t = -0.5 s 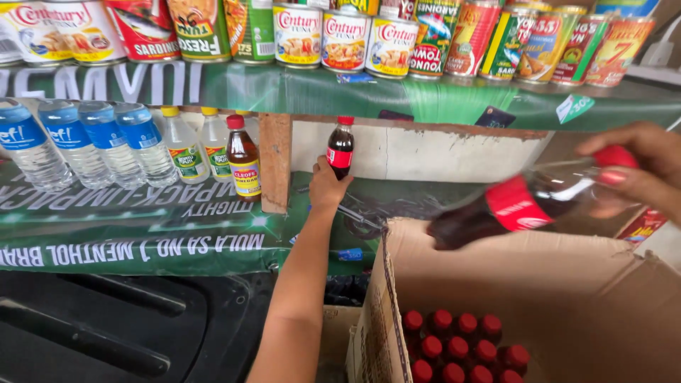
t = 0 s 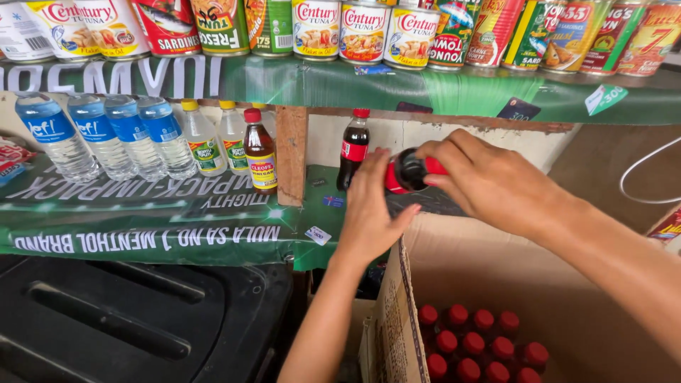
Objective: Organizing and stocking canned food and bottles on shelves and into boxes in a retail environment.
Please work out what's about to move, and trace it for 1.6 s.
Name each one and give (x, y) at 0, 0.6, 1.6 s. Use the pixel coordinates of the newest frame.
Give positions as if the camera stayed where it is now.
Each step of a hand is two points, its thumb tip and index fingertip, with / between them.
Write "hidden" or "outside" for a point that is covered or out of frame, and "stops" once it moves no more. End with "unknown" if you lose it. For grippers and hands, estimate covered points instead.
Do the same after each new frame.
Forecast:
small Coca-Cola bottle: (406, 172) (344, 155) (326, 144)
left hand: (405, 198)/(377, 150) (358, 171)/(328, 145) (333, 180)/(305, 153)
right hand: (434, 185)/(428, 154) (539, 298)/(523, 267) outside/(485, 353)

